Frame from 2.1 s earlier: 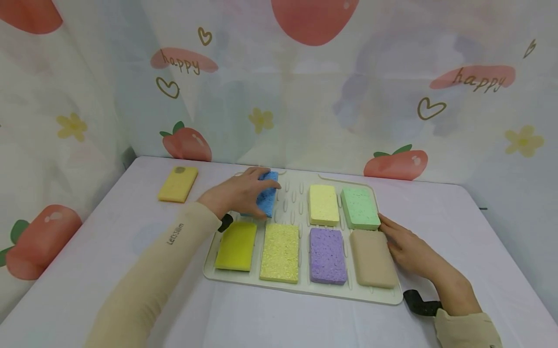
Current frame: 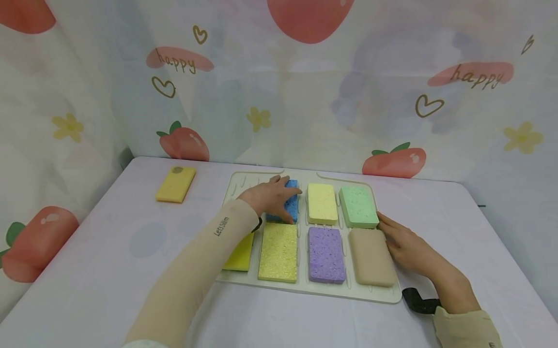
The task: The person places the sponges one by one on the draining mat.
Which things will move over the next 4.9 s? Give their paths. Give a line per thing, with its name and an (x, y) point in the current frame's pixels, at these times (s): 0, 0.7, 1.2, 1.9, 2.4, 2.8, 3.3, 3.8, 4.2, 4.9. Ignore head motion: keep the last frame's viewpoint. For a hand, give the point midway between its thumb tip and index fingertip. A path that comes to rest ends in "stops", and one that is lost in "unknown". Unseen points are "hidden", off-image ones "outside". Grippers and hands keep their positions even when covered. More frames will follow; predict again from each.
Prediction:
left hand: (308, 207) (306, 202) (301, 193) (268, 186) (236, 183) (220, 183) (205, 179) stops

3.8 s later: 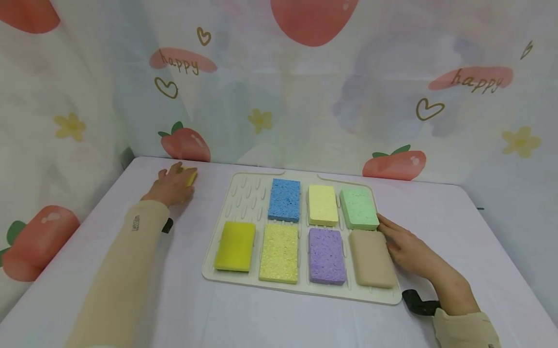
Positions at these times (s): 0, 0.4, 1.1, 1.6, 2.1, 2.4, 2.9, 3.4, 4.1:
golden yellow sponge with a brown spot: (179, 185) (179, 185) (181, 185) (189, 189) (204, 191) (211, 192) (225, 194) (238, 193) (246, 198)
left hand: (205, 179) (205, 179) (207, 177) (217, 181) (232, 183) (240, 183) (254, 184) (266, 189) (273, 194)

